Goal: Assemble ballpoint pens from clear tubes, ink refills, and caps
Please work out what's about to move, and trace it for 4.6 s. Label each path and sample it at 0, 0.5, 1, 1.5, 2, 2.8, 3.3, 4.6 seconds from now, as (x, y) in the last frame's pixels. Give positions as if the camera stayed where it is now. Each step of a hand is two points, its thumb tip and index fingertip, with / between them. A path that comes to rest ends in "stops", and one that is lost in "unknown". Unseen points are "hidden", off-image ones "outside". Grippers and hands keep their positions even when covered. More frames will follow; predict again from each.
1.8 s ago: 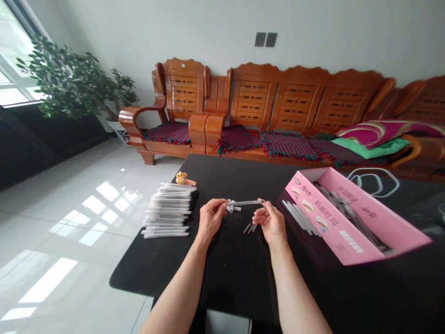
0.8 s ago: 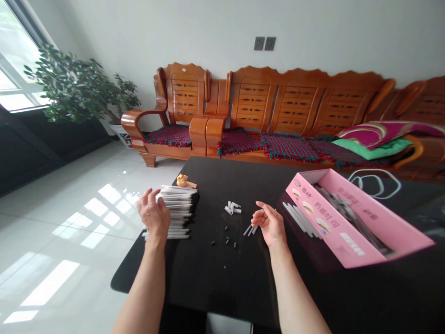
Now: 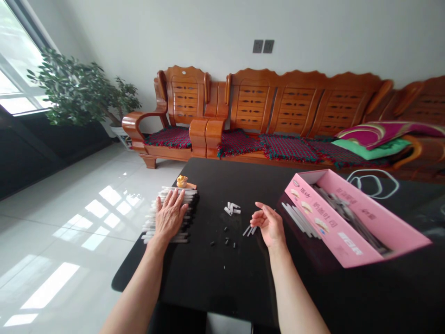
bunch of empty clear tubes: (299, 219) (299, 219) (299, 219) (287, 211) (279, 213) (286, 223) stops
clear pen tube: hidden hidden hidden hidden hidden (277, 206) (264, 209) (255, 210)
left hand: (185, 204)/(184, 191) (189, 198)/(188, 185) (224, 209)/(225, 214) (223, 209)/(224, 213) (224, 208)/(224, 213) (225, 212)/(228, 209) (227, 209)/(227, 209) (230, 212)/(232, 210)
right hand: (263, 206)/(257, 204) (270, 205)/(265, 203) (300, 215)/(301, 209) (289, 218)/(291, 214) (282, 218)/(282, 214) (277, 209)/(277, 209) (266, 208)/(262, 203) (260, 207)/(256, 206)

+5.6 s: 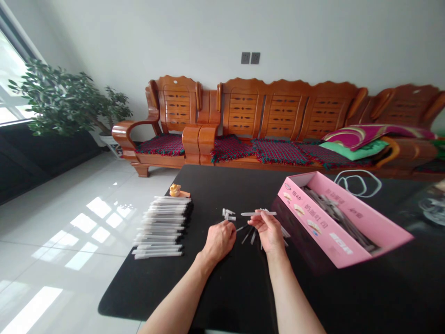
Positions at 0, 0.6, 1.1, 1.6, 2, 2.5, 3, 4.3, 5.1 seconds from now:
clear pen tube: (259, 213) (260, 216) (269, 210) (267, 211) (267, 212) (273, 212) (268, 212) (250, 219) (247, 219)
thin ink refill: (239, 229) (227, 206) (231, 211) (234, 214) (237, 216) (235, 213) (237, 216) hidden hidden
left hand: (233, 230)/(234, 234) (209, 212)/(211, 215) (212, 214)/(213, 217) (214, 216)/(215, 219) (220, 218)/(219, 221) (217, 217)/(217, 220) (220, 218)/(220, 221) (230, 222)/(228, 221) (231, 222)/(228, 222)
right hand: (262, 212)/(258, 210) (263, 211)/(260, 210) (264, 212)/(262, 207) (264, 211)/(260, 208) (261, 211)/(257, 209) (267, 210)/(263, 209) (261, 212)/(257, 210) (247, 218)/(244, 216) (243, 218)/(240, 218)

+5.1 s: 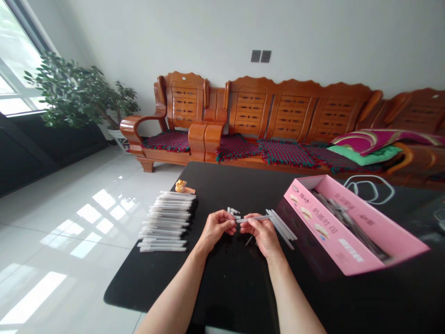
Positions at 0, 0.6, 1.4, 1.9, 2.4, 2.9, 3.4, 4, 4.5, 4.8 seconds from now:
left hand: (237, 221)/(234, 221) (238, 222)/(235, 222) (237, 218)/(235, 222) (235, 217)/(236, 226) (234, 217)/(235, 228) (238, 220)/(235, 227) (239, 223)/(236, 225) (226, 222)/(226, 221) (231, 221)/(230, 220) (234, 223)/(233, 221)
right hand: (249, 218)/(246, 217) (249, 219)/(246, 218) (250, 218)/(246, 217) (250, 218)/(247, 217) (249, 218)/(246, 217) (249, 218)/(246, 217) (250, 217)/(247, 217) (255, 217)/(249, 209) (265, 212)/(258, 210) (258, 214)/(252, 216)

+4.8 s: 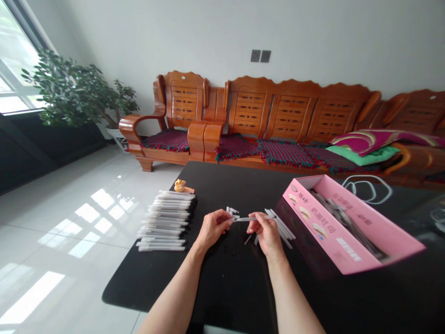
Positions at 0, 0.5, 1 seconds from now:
left hand: (233, 222)/(231, 220) (237, 224)/(237, 223) (239, 224)/(240, 231)

